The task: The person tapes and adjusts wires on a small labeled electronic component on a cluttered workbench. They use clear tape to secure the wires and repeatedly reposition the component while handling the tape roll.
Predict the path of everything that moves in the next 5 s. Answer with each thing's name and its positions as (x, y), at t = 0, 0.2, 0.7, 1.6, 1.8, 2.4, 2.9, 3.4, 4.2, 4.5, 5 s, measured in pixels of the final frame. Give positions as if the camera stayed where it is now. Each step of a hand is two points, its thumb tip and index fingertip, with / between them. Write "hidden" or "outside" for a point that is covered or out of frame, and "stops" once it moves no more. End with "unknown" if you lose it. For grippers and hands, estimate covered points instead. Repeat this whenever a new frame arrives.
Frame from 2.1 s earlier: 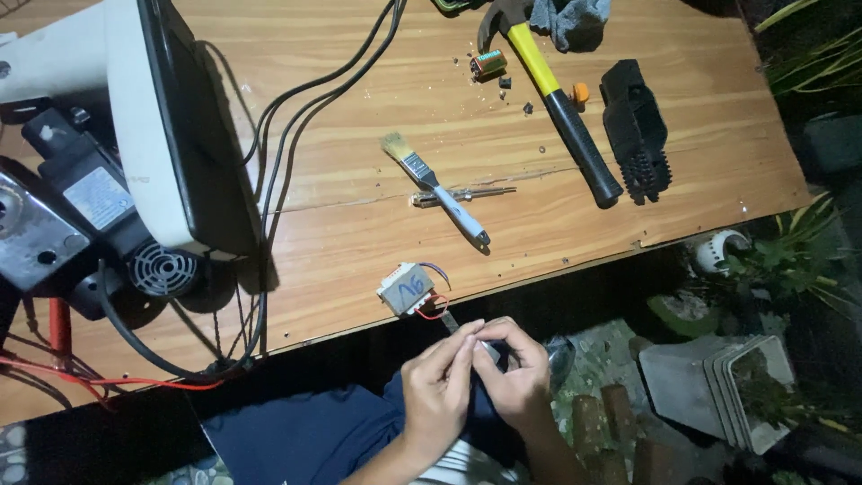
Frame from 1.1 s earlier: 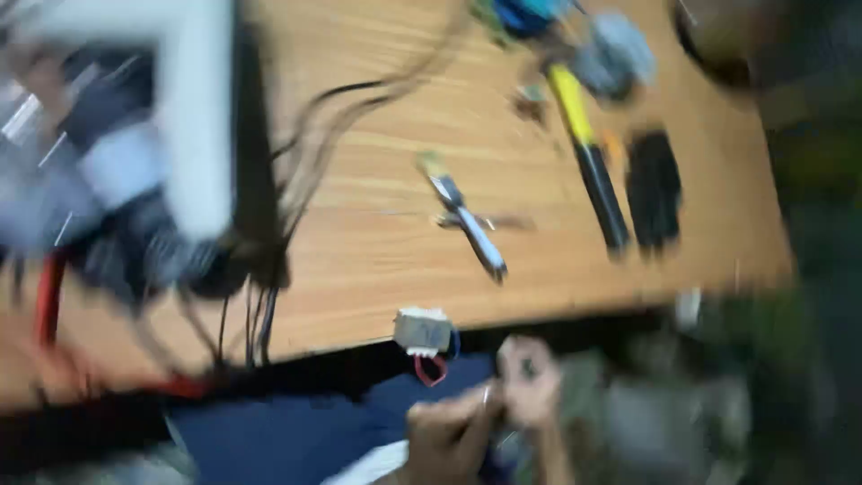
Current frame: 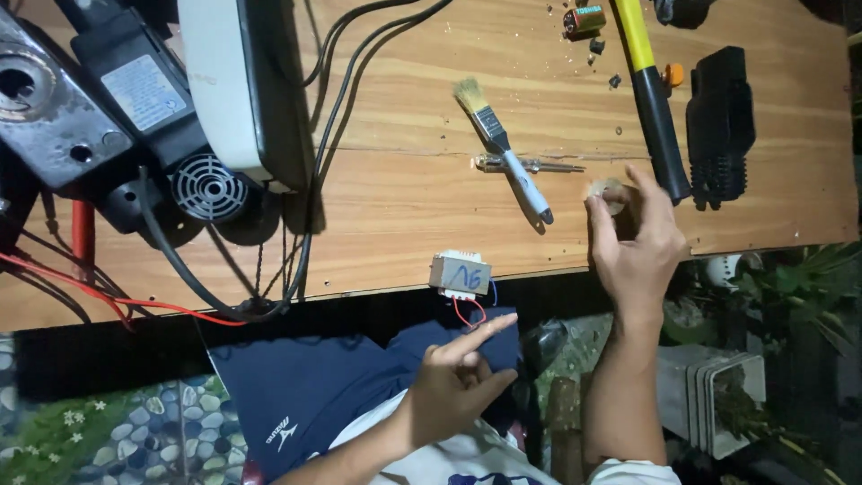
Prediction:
strip of clear tape: hidden hidden (516, 379) (504, 367) (508, 408) (461, 378) (462, 369) (460, 368) (457, 365) (463, 377) (455, 372)
left hand: (512, 375)/(516, 317) (512, 386)/(519, 327) (513, 398)/(520, 359) (498, 394)/(505, 419) (500, 450)/(501, 473) (484, 425)/(490, 422) (484, 432)/(490, 420) (479, 433)/(491, 418) (473, 420)/(482, 416) (471, 400)/(470, 437) (464, 400)/(473, 424)
right hand: (595, 198)/(623, 176) (608, 210)/(632, 193) (513, 384)/(494, 324) (520, 337)/(521, 332) (546, 316)/(548, 313) (471, 364)/(455, 371) (473, 363)/(459, 351) (459, 386)/(448, 373) (450, 365)/(452, 354) (482, 342)/(478, 335) (464, 355)/(431, 374)

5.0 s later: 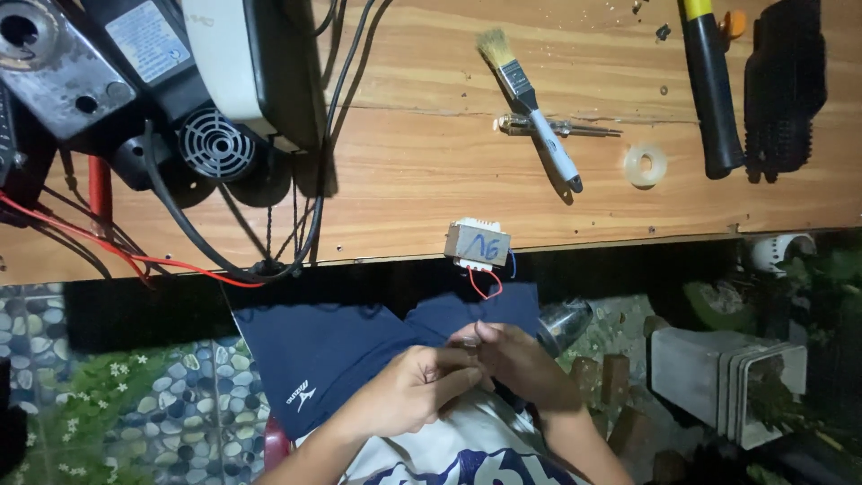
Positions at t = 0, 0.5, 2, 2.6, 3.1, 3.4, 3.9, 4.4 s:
strip of clear tape: (471, 342) (471, 355) (477, 363) (479, 363) (482, 363) (482, 363) (481, 366) (484, 371)
left hand: (479, 370)/(487, 396) (480, 376)/(484, 397) (489, 386)/(502, 387) (489, 387)/(502, 391) (489, 387)/(506, 385) stops
right hand: (481, 326)/(448, 344) (470, 369)/(444, 354) (474, 363)/(477, 377) (484, 353)/(466, 338) (479, 361)/(469, 360) (481, 355)/(465, 348) (474, 354)/(476, 366) (477, 354)/(475, 368)

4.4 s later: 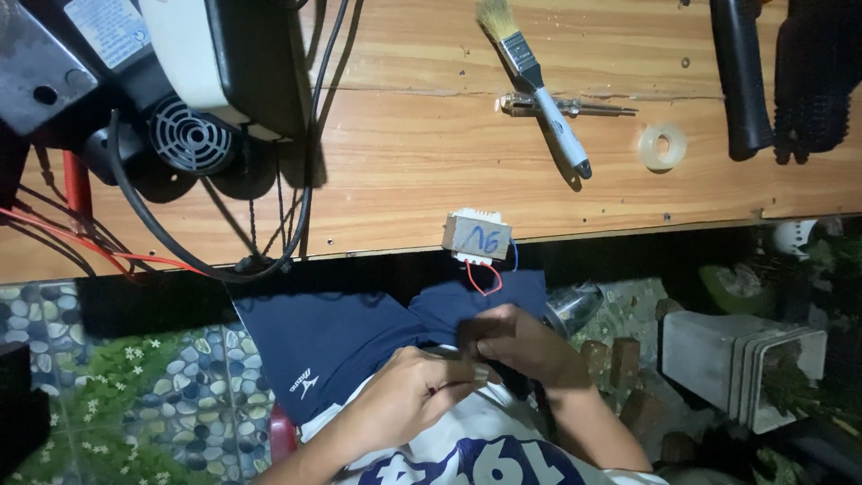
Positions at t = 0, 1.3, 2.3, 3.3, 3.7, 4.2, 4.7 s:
strip of clear tape: (480, 366) (482, 366) (478, 362) (446, 351) (448, 360) stops
left hand: (482, 386)/(501, 379) (479, 384)/(480, 389) (469, 375)/(485, 371) (432, 360)/(414, 382) (446, 371)/(428, 391) (446, 368)/(450, 375) (447, 371)/(447, 380)
right hand: (473, 349)/(472, 362) (470, 357)/(468, 358) (474, 321)/(478, 323) (472, 327)/(458, 351) (447, 340)/(443, 344) (450, 345)/(442, 331) (460, 321)/(439, 335)

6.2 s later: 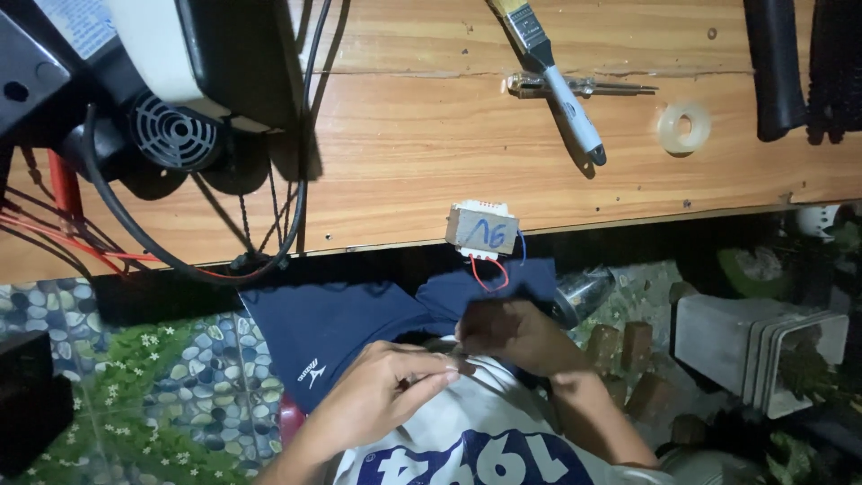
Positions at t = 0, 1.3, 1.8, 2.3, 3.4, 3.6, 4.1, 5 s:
small transformer labeled 9V with wires: (482, 230) (482, 230) (482, 230) (482, 230) (496, 218) stops
strip of clear tape: (458, 361) (441, 345) hidden hidden (537, 255) stops
left hand: (455, 377)/(464, 377) (445, 391)/(447, 334) (456, 382)/(463, 319) (424, 330)/(411, 302) (484, 289)/(509, 259) (508, 293)/(508, 268) (521, 306)/(517, 280) (525, 299)/(506, 266)
right hand: (465, 346)/(458, 339) (442, 374)/(436, 349) (462, 339)/(467, 331) (533, 316)/(528, 315) (560, 268)/(558, 261) (560, 261)/(555, 254) (556, 256)/(560, 250) (549, 265)/(555, 257)

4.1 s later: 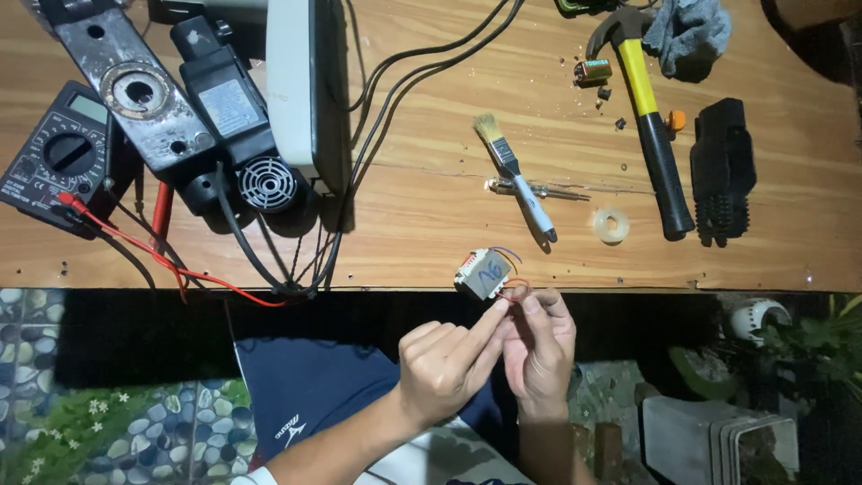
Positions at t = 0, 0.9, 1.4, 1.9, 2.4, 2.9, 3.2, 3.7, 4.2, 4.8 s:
left hand: (504, 325)/(502, 302) (507, 322)/(494, 293) (505, 305)/(509, 285) (490, 304)/(496, 285) (509, 316)/(505, 287) (506, 316)/(510, 288) (505, 316)/(504, 290) (508, 318)/(510, 291) (497, 317)/(505, 292) (491, 315)/(493, 294)
right hand: (529, 303)/(532, 298) (523, 308)/(528, 302) (523, 308)/(529, 300) (526, 307)/(529, 299) (525, 306)/(527, 296) (525, 305)/(526, 292) (520, 306)/(525, 290) (522, 306)/(522, 291) (515, 310)/(515, 294) (505, 294)/(509, 287)

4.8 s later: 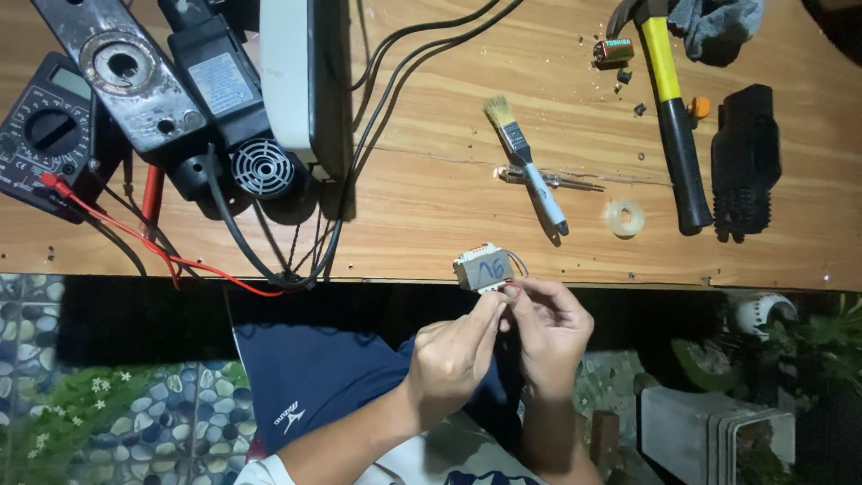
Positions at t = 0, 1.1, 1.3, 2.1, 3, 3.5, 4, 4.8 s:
strip of clear tape: (508, 292) (501, 298) (502, 295) (495, 292) (504, 307) (498, 300) (492, 298) (484, 293)
left hand: (496, 311)/(500, 290) (481, 306)/(490, 290) (485, 308)/(489, 287) (482, 306)/(484, 289) (480, 304)/(486, 288) stops
right hand: (512, 289)/(516, 282) (508, 310)/(505, 312) (502, 293)/(503, 297) (499, 283)/(510, 285) (512, 330)/(519, 335) (506, 310)/(511, 326) (491, 302)/(501, 323) (507, 312)/(522, 302)

